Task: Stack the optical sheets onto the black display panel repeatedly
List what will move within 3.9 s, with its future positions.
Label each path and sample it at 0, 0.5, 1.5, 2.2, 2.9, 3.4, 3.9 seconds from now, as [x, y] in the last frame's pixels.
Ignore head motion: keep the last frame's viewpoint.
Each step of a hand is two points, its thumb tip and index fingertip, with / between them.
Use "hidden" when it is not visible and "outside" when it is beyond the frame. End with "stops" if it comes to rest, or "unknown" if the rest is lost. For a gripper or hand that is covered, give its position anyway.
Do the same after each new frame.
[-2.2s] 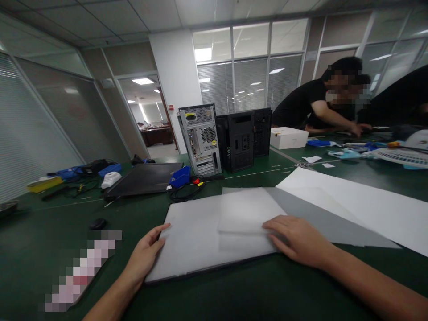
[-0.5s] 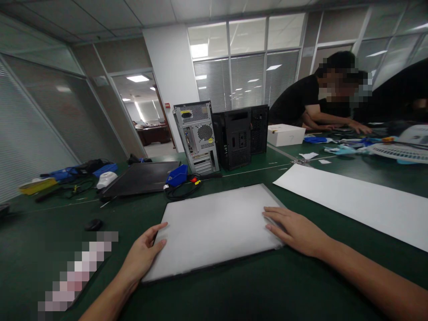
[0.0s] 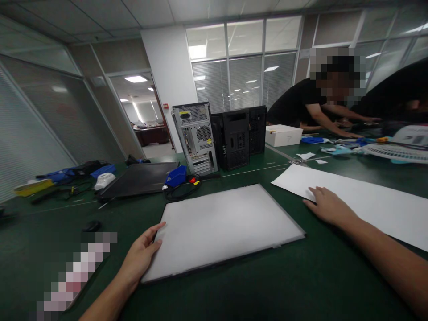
opaque white sheet: [358, 200] [362, 207] [281, 209] [237, 221] [221, 227] stops
right hand: [302, 199]/[307, 190] [298, 195]/[297, 192] [292, 204]/[301, 196] [278, 214]/[276, 203] [271, 227]/[263, 212] [270, 230]/[262, 213] [272, 231]/[263, 213]

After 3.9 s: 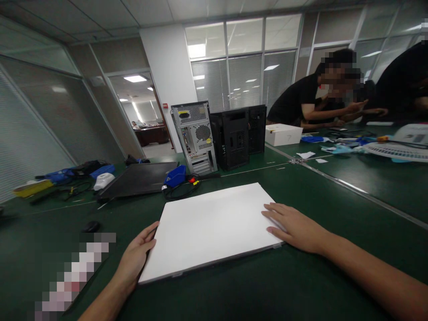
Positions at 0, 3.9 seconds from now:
opaque white sheet: [219, 228] [337, 196]
left hand: [161, 242]/[160, 222] [161, 232]/[165, 221]
right hand: [272, 232]/[262, 213] [306, 276]/[275, 249]

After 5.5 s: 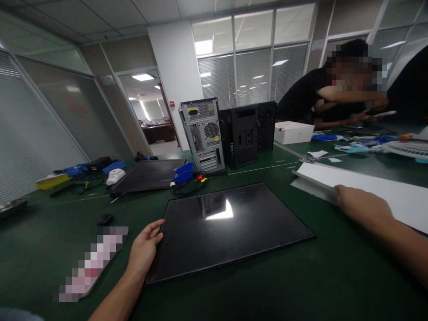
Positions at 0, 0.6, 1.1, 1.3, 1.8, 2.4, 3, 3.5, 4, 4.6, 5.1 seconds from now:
opaque white sheet: [371, 194] [294, 203] [266, 211] [253, 226] [233, 232] [230, 228] stops
frosted translucent sheet: hidden [377, 195] [377, 195] [377, 195] [377, 195] [377, 195] [377, 195] [387, 202] [300, 214] [259, 218] [237, 221]
left hand: [165, 236]/[166, 220] [174, 231]/[171, 216] [174, 231]/[171, 217] [173, 231]/[172, 218] [175, 231]/[172, 218] [174, 231]/[172, 219] [174, 232]/[172, 219] [175, 230]/[172, 220] [172, 235]/[172, 219] [173, 236]/[172, 220] [171, 231]/[171, 219]
right hand: [335, 191]/[338, 194] [282, 229]/[280, 216] [284, 239]/[270, 222] [286, 229]/[274, 210] [283, 229]/[275, 221] [286, 249]/[268, 223] [323, 198]/[329, 189] [325, 198]/[322, 196] [283, 248]/[272, 239] [289, 215]/[283, 207] [285, 226]/[275, 215]

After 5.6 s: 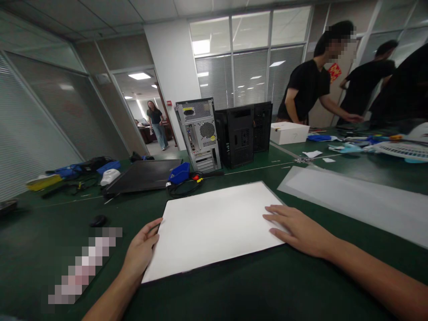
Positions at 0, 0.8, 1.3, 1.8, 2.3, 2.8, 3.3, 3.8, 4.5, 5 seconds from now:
frosted translucent sheet: [358, 199] [358, 199] [364, 202] [368, 204] [287, 216] [256, 221] [238, 227] [223, 228] stops
right hand: [276, 233]/[265, 217] [293, 207]/[288, 189] [310, 201]/[314, 191] [311, 191]/[310, 190] [275, 235]/[262, 213] [286, 213]/[281, 200] [284, 216]/[277, 211] [275, 230]/[265, 215] [317, 196]/[323, 190] [307, 201]/[312, 194]

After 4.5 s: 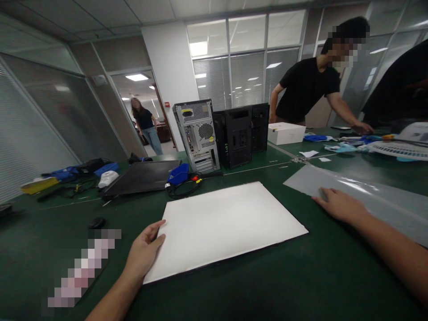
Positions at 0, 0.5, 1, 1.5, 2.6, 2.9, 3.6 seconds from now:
glossy translucent sheet: [362, 198] [361, 200] [361, 201] [284, 210] [232, 224] [226, 226] [223, 228]
left hand: [167, 232]/[166, 221] [168, 232]/[166, 222] [168, 232]/[167, 222] [169, 232]/[167, 221] [163, 227]/[157, 220] [164, 229]/[165, 222] [164, 232]/[162, 220]
right hand: [313, 195]/[320, 189] [304, 199]/[309, 193] [303, 193]/[302, 181] [277, 219]/[269, 203] [276, 227]/[267, 210] [276, 232]/[264, 213] [270, 242]/[258, 217]

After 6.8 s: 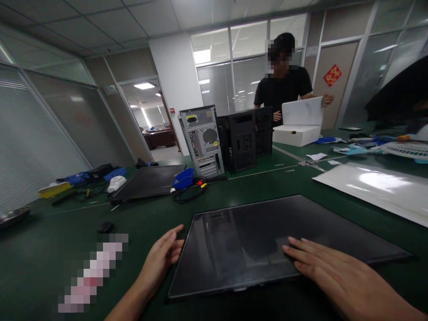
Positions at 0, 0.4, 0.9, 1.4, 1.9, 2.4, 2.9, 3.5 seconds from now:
black display panel: [267, 243] [244, 227] [241, 223] stops
glossy translucent sheet: [380, 189] [380, 189] [380, 189] [354, 186] [341, 191] [341, 197] [296, 212] [279, 215]
left hand: [181, 235]/[183, 226] [182, 239]/[175, 223] [178, 240]/[173, 224] [176, 238]/[177, 227] stops

